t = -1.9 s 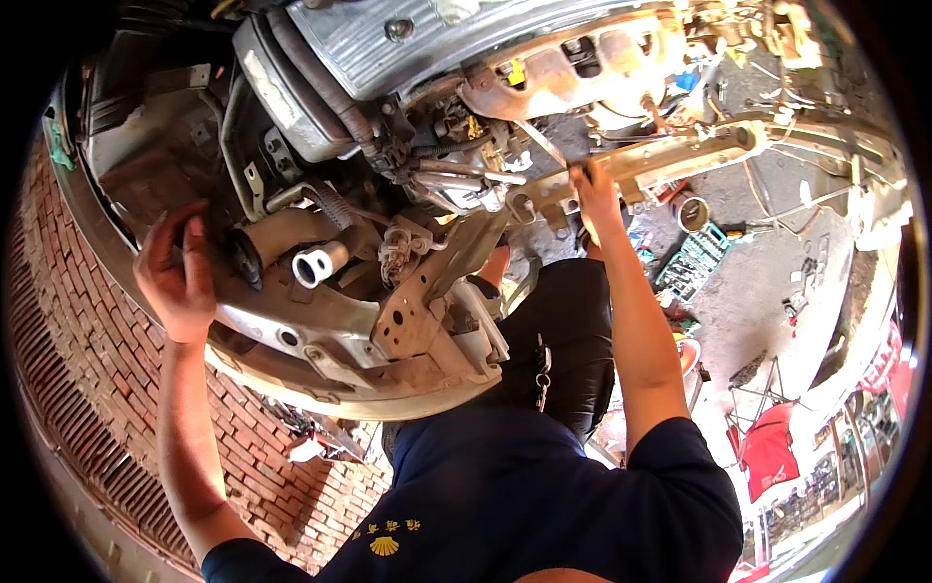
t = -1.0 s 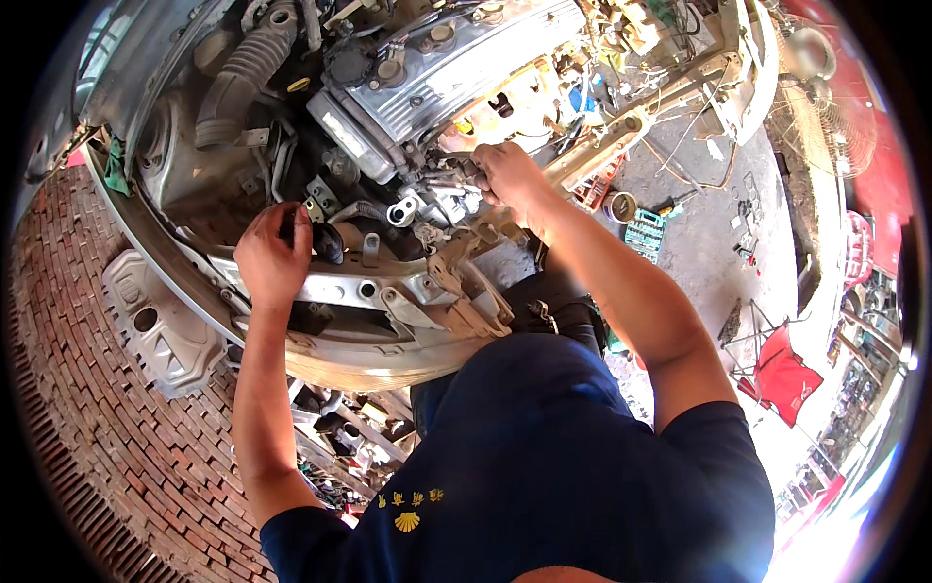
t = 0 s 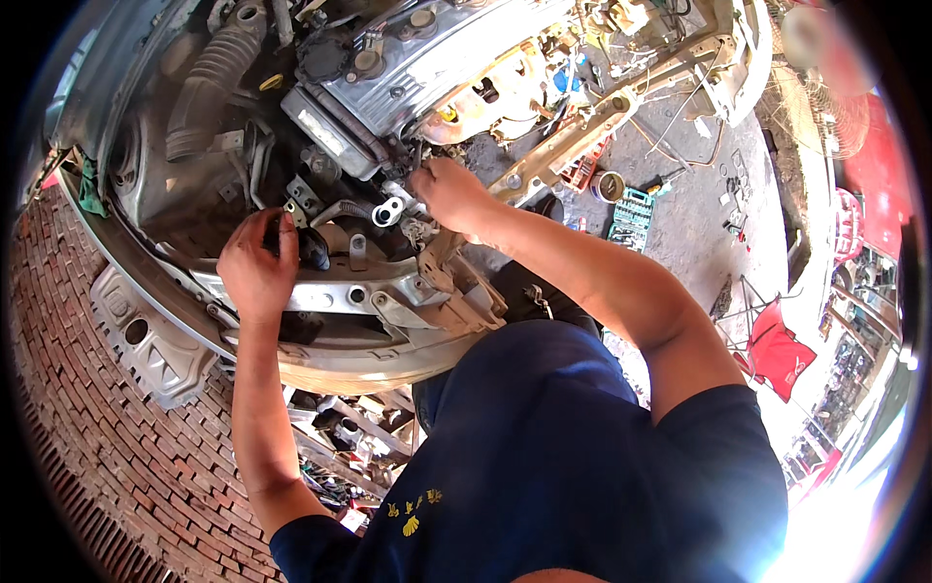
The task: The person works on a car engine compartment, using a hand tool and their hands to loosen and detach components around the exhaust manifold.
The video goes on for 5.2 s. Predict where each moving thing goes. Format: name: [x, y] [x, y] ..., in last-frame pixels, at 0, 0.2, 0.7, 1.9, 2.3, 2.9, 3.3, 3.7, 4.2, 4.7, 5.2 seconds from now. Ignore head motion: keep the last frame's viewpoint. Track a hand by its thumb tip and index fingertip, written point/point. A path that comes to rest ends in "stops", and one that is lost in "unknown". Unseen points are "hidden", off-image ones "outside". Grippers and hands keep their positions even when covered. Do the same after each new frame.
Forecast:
metal wrench: [421, 157] [425, 155] [432, 161] [435, 177] [440, 130] [504, 166] [458, 151] [475, 142] [480, 142] [489, 139] [494, 140]
left hand: [286, 215]/[278, 210] [286, 214]/[279, 210] [282, 214]/[277, 211] [274, 217]/[268, 213] [279, 205]/[270, 207] [275, 213]/[266, 210] [255, 228]/[254, 220] [250, 231]/[250, 223] [252, 231]/[256, 222] [248, 237]/[250, 229] [240, 249]/[243, 236]
right hand: [412, 176]/[425, 187] [424, 167]/[433, 187] [439, 152]/[439, 168] [433, 157]/[432, 170] [441, 126]/[432, 146] [524, 187]/[527, 187] [479, 154]/[478, 149] [468, 144]/[468, 139] [470, 147]/[470, 140] [486, 131]/[488, 120] [474, 140]/[481, 128]

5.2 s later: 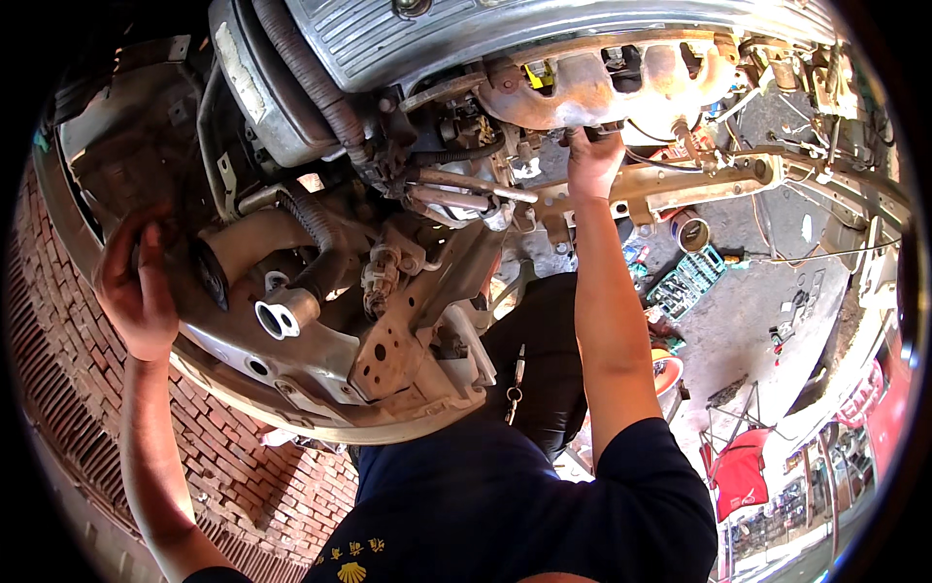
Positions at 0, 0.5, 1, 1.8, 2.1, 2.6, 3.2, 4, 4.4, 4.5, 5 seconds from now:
metal wrench: [594, 133] hidden hidden hidden hidden hidden hidden [585, 268] [542, 173] [514, 148] [445, 149]
left hand: [141, 233]/[155, 207] [139, 240]/[155, 211] [134, 250]/[146, 223] [129, 253]/[144, 224] [123, 249]/[135, 219] [135, 240]/[141, 211] [142, 219]/[154, 198] [171, 207]/[172, 192] stops
right hand: [566, 120]/[583, 108] [559, 127]/[576, 131] [545, 131]/[559, 120] [536, 119]/[530, 115] [548, 117]/[542, 102] [537, 102]/[536, 97] [541, 113]/[539, 112] [618, 340]/[598, 335] [575, 179]/[552, 207] [550, 146]/[530, 173] [419, 192]/[417, 194]

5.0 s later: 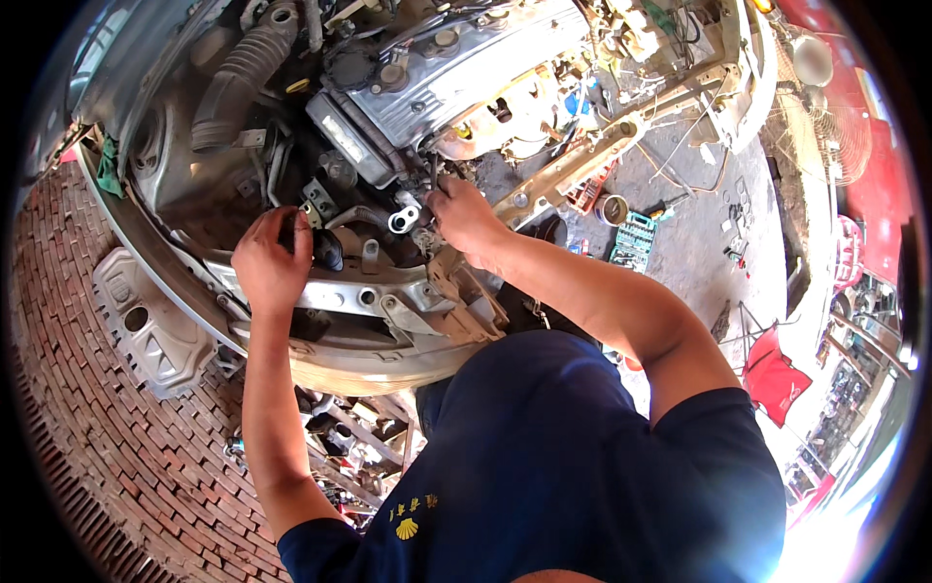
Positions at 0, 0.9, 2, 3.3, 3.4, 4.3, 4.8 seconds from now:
metal wrench: [434, 173] [430, 169] [445, 180] [451, 177] [451, 180] [534, 192] [467, 170]
left hand: [300, 214]/[292, 210] [303, 215]/[295, 211] [296, 217]/[290, 214] [279, 226]/[269, 226] [280, 225]/[271, 224] [285, 214]/[278, 212] [264, 230]/[261, 222]
right hand: [428, 196]/[425, 203] [412, 208]/[427, 207] [453, 171]/[460, 180] [447, 164]/[453, 183] [447, 167]/[452, 185] [545, 213]/[550, 223] [479, 178]/[487, 178]

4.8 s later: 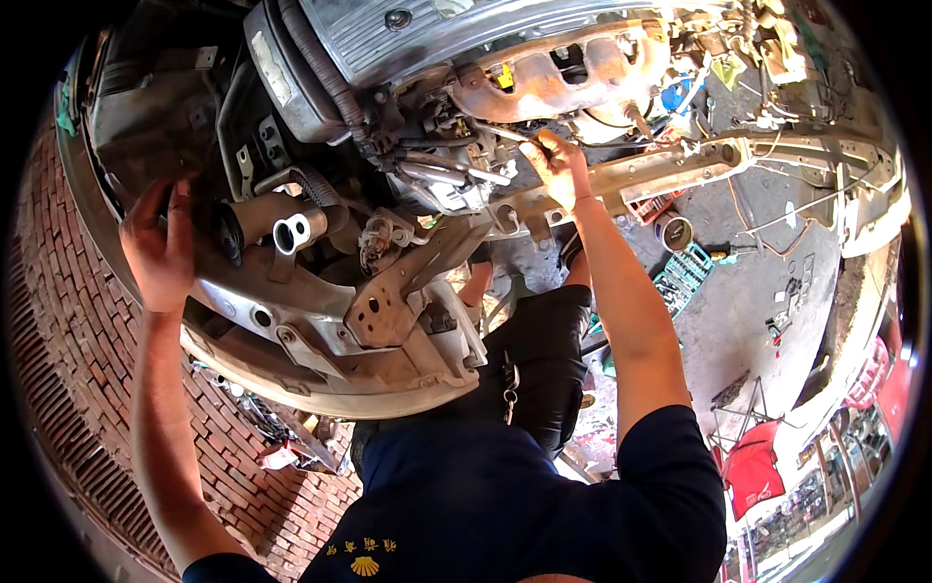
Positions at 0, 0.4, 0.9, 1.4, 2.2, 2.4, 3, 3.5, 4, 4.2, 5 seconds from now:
metal wrench: [508, 134] [543, 130] hidden hidden hidden hidden hidden hidden hidden hidden hidden
left hand: [179, 187]/[184, 174] [172, 191]/[181, 179] [171, 195]/[182, 183] [168, 206]/[178, 188] [166, 205]/[179, 190] [162, 209]/[175, 194] [162, 211]/[177, 197] [167, 207]/[180, 193] [170, 209]/[178, 195] [157, 221]/[163, 209] [516, 119]/[481, 106]
right hand: [521, 149]/[534, 152] [517, 124]/[529, 116] [531, 120]/[546, 107] [530, 132]/[540, 112] [532, 121]/[551, 112] [523, 123]/[538, 115] [520, 128]/[543, 130] [532, 133]/[547, 133] [532, 140]/[540, 138] [527, 126]/[542, 128] [545, 122]/[545, 117]

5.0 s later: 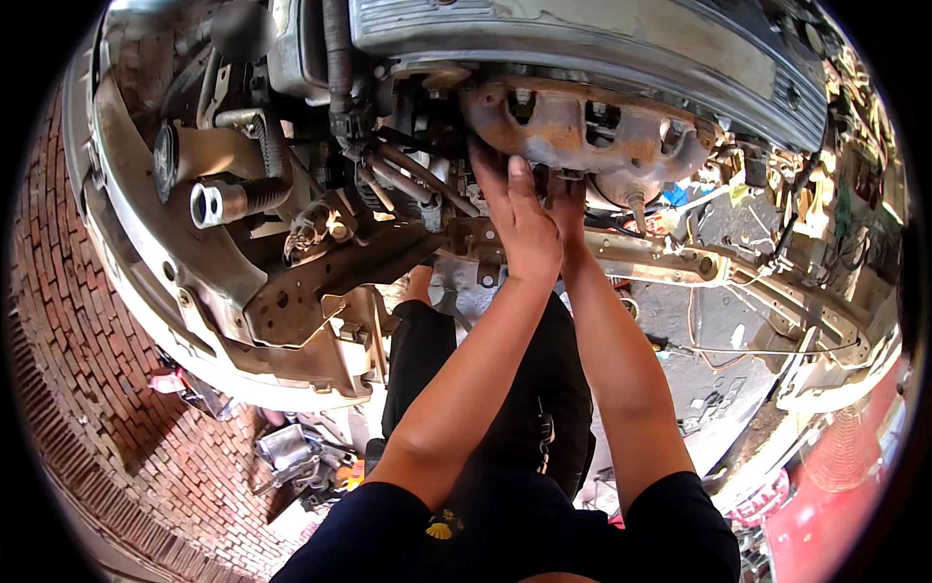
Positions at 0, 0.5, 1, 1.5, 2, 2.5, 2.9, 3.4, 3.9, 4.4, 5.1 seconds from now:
left hand: [518, 157]/[489, 126] [477, 141]/[490, 109] [495, 143]/[452, 103] [516, 140]/[456, 106] [594, 238]/[526, 170] [576, 314]/[545, 245] [543, 315]/[516, 261] [534, 316]/[515, 265] [540, 245]/[499, 191] [505, 152]/[477, 120] [499, 145]/[478, 116]
right hand: [544, 166]/[546, 161] [531, 178]/[535, 160] [526, 195]/[530, 182] [541, 192]/[543, 183] [550, 197]/[549, 192] [530, 184]/[532, 173] [517, 176]/[510, 153] [498, 175]/[514, 157] [522, 178]/[528, 160] [532, 174]/[529, 170] [531, 173]/[530, 164]

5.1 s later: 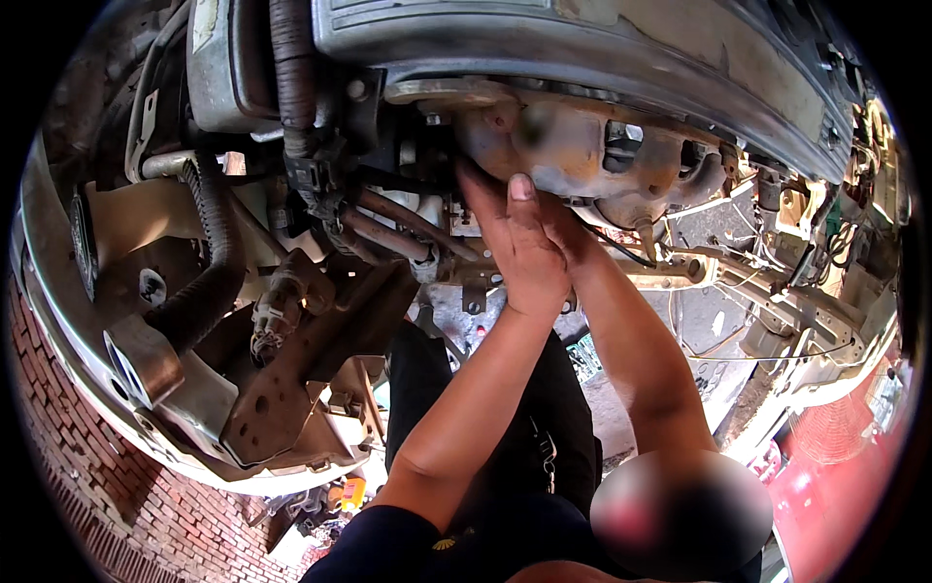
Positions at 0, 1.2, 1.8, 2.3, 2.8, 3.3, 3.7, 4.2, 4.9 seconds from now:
metal wrench: hidden [543, 255] [569, 408] [480, 201] [408, 143] [381, 151] [428, 158] [401, 188] [368, 186]
left hand: [508, 171]/[472, 128] [536, 237]/[492, 187] outside [105, 399]/[75, 360] [110, 398]/[89, 354] [108, 396]/[93, 352] [104, 399]/[93, 352] [76, 349]/[29, 292] [70, 275]/[42, 266]
right hand: [518, 183]/[516, 172] [547, 276]/[545, 254] [552, 475]/[543, 466] [542, 243]/[508, 214] [388, 159]/[374, 181] [384, 173]/[367, 197] [465, 158]/[456, 185] [451, 177]/[459, 211] [387, 150]/[395, 203]

